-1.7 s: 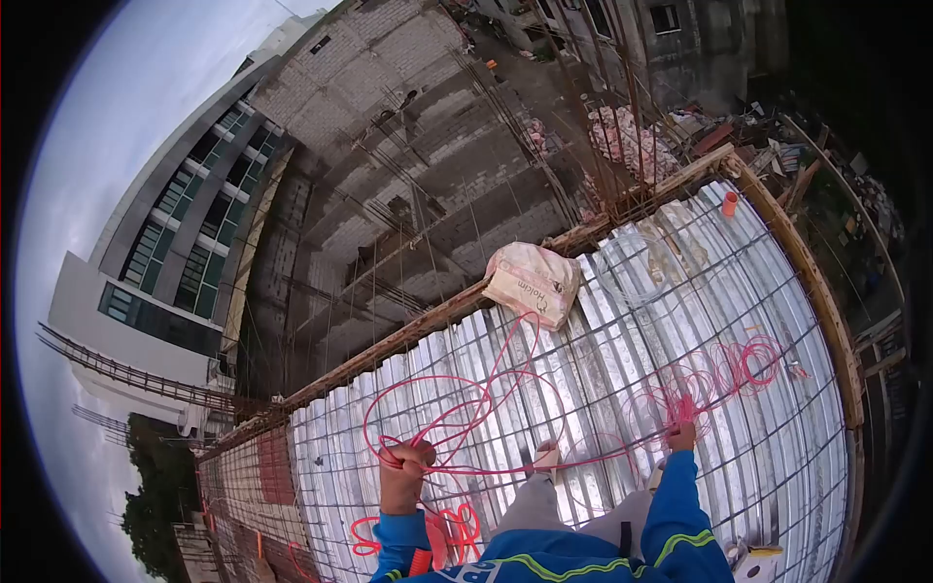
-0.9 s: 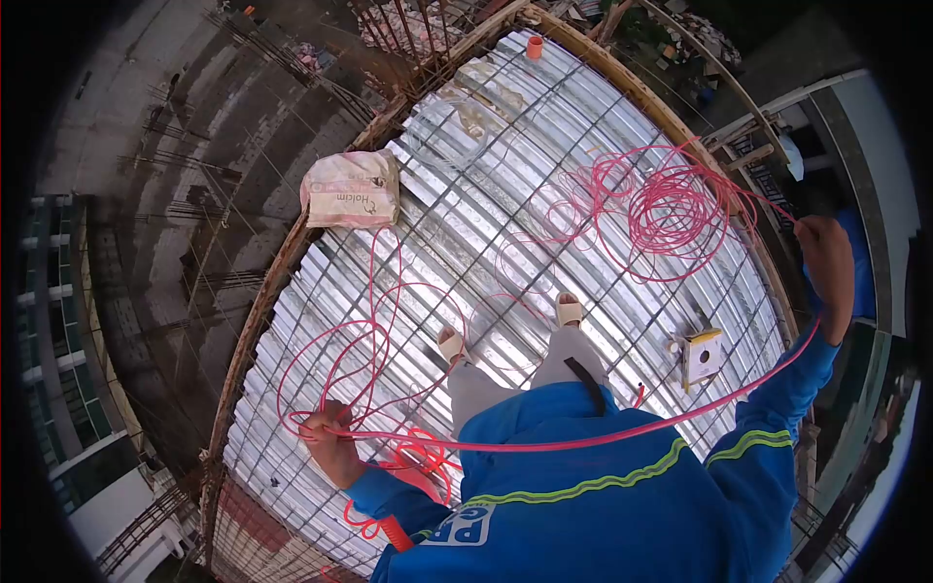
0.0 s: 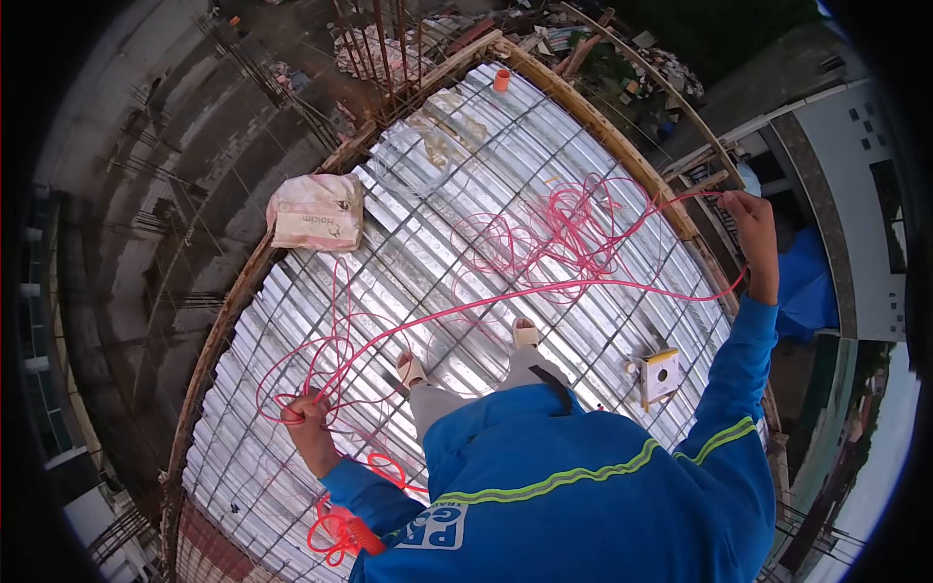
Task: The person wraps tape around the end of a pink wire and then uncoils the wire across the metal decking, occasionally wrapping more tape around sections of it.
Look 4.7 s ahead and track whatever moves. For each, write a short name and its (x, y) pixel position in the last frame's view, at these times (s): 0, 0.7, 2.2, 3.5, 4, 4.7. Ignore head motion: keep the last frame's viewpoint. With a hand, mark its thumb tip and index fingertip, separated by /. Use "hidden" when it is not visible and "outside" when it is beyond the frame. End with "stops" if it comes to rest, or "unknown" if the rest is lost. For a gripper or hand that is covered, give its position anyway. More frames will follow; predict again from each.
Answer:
pink wire: (571, 240) (610, 263) (594, 246) (531, 295) (554, 286) (559, 279)
left hand: (303, 400)/(315, 402) (318, 401)/(326, 402) (345, 400)/(345, 407) (198, 471)/(229, 467) (184, 523)/(188, 501) (184, 511)/(188, 485)
right hand: (724, 191)/(719, 202) (788, 199)/(782, 209) (766, 204)/(755, 203) (697, 224)/(698, 217) (710, 221)/(708, 218) (716, 228)/(711, 227)

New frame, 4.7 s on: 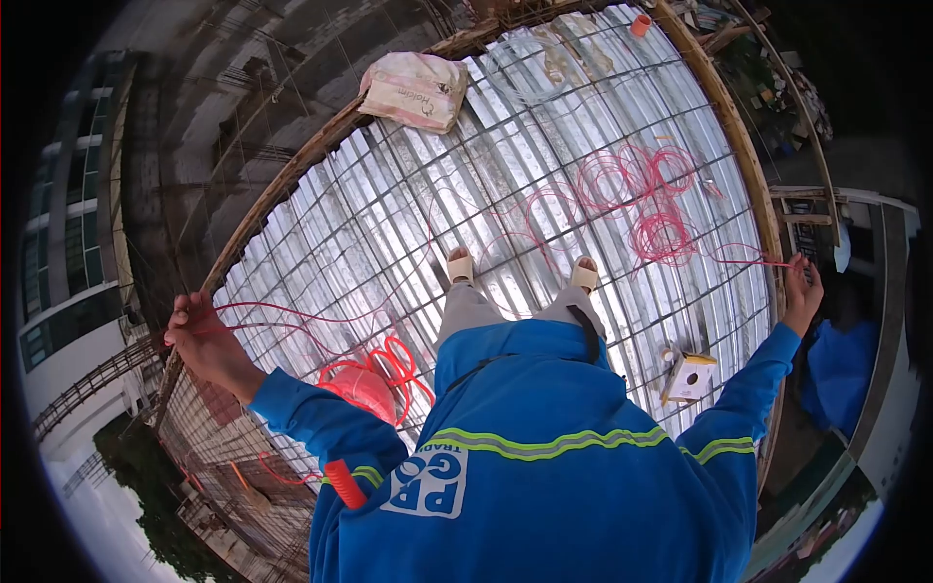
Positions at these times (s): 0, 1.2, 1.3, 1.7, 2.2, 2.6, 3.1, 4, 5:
pink wire: (652, 216) (669, 206) (681, 202) (692, 211) (683, 225) (682, 224) (699, 229) (690, 229) (695, 240)
left hand: (169, 339)/(183, 313) (536, 223)/(538, 233) (573, 237)/(569, 240) (612, 265)/(602, 259) (610, 309)/(605, 307) (548, 351)/(543, 355) (656, 241)/(645, 249) (628, 285)/(619, 287) (689, 268)/(685, 263)
right hand: (808, 261)/(804, 257) (639, 258)/(627, 258) (606, 269)/(591, 268) (564, 317)/(559, 322) (653, 258)/(647, 255) (678, 273)/(668, 273) (643, 278)/(637, 283) (668, 255)/(664, 252) (680, 280)/(678, 275)

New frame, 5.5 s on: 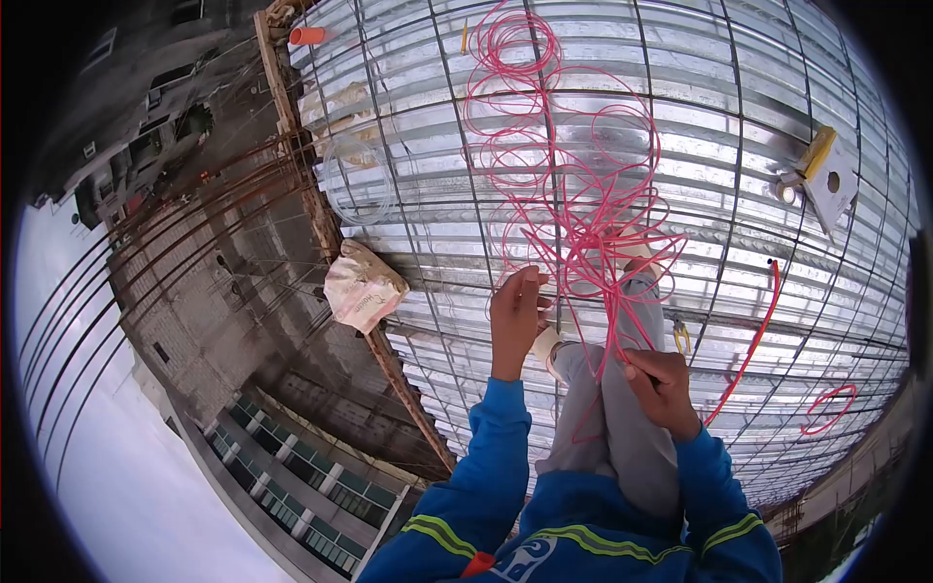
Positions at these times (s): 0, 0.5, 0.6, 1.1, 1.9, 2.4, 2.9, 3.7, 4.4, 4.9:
pink wire: (583, 233) (589, 242) (588, 242) (559, 252) (611, 274) (592, 268) (580, 279) (587, 262) (606, 218) (621, 223)
left hand: (540, 273)/(543, 270) (588, 307)/(588, 267) (592, 310)/(589, 271) (512, 304)/(522, 282) (537, 297)/(541, 274) (589, 297)/(589, 285) (464, 303)/(484, 290) (468, 280)/(481, 280) (680, 352)/(687, 356) (566, 278)/(594, 267)
right hand: (630, 365)/(622, 350) (663, 365)/(660, 364) (670, 353)/(663, 354) (686, 363)/(683, 357) (728, 362)/(729, 367) (645, 411)/(643, 403) (721, 358)/(713, 360) (790, 400)/(776, 401) (711, 354)/(692, 345) (689, 334)/(671, 326)

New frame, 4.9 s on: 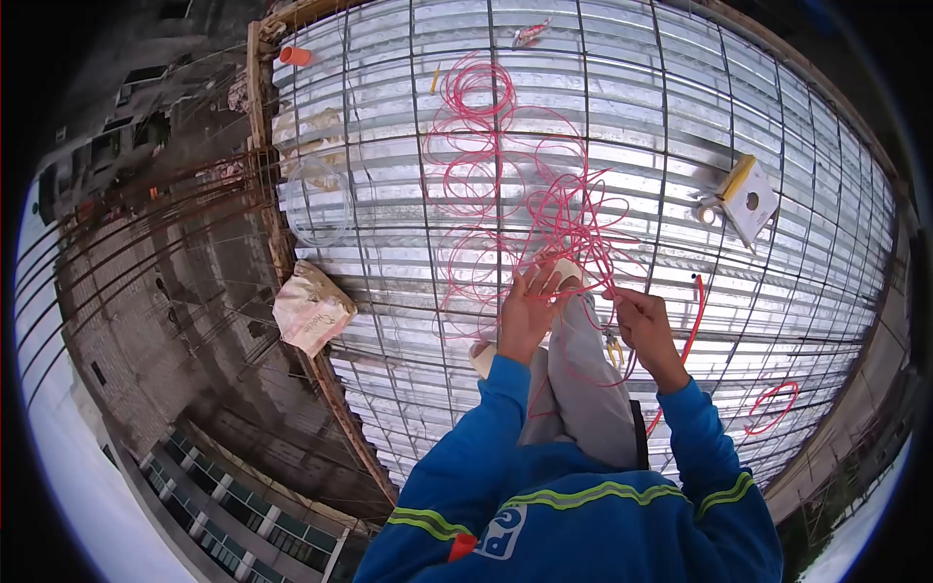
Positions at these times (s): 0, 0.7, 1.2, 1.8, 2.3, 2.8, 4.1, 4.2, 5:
pink wire: (561, 222) (550, 238) (574, 231) (555, 240) (557, 265) (536, 265) (414, 269) (417, 283) (447, 330)
left hand: (518, 268)/(540, 260) (554, 276)/(552, 253) (582, 251)/(583, 244) (578, 297)/(578, 276) (514, 300)/(509, 292) (525, 272)/(501, 259) (512, 311)/(545, 299) (517, 307)/(547, 299) (429, 375)/(431, 361)
right hand: (618, 294)/(604, 293) (621, 345)/(606, 342) (683, 358)/(656, 358) (697, 242)/(682, 254) (754, 257)/(741, 269) (850, 386)/(818, 385) (575, 417)/(566, 385) (548, 371)/(543, 358) (561, 307)/(558, 314)

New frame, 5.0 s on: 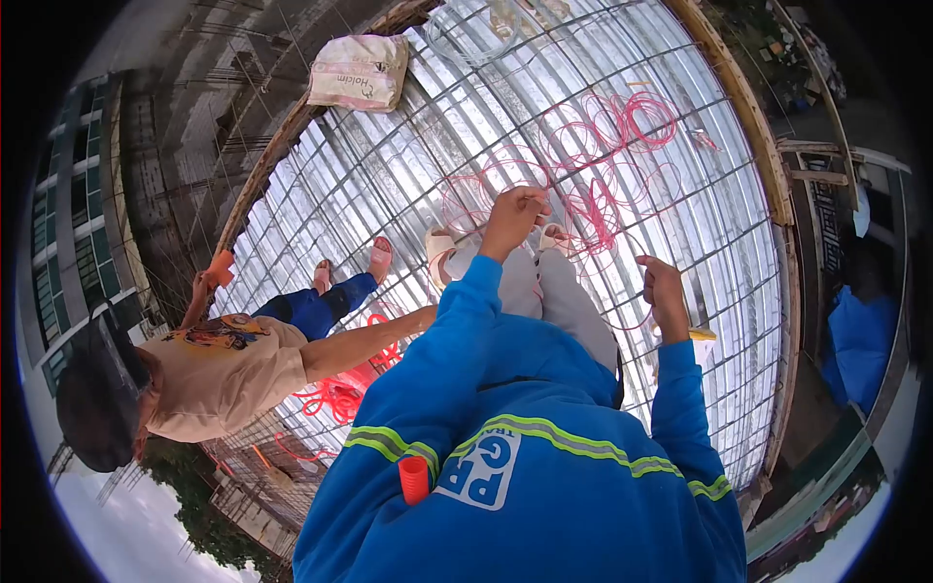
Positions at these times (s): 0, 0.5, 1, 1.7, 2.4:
pink wire: (595, 189) (605, 175) (578, 176) (572, 190) (488, 235)
left hand: (537, 196)/(544, 191) (616, 225)/(629, 242) (532, 212)/(539, 206) (508, 268)/(506, 267) (316, 255)/(342, 235)
right hand: (650, 257)/(638, 259) (672, 336)/(657, 338) (692, 294)/(685, 273) (624, 264)/(659, 233) (358, 252)/(366, 266)

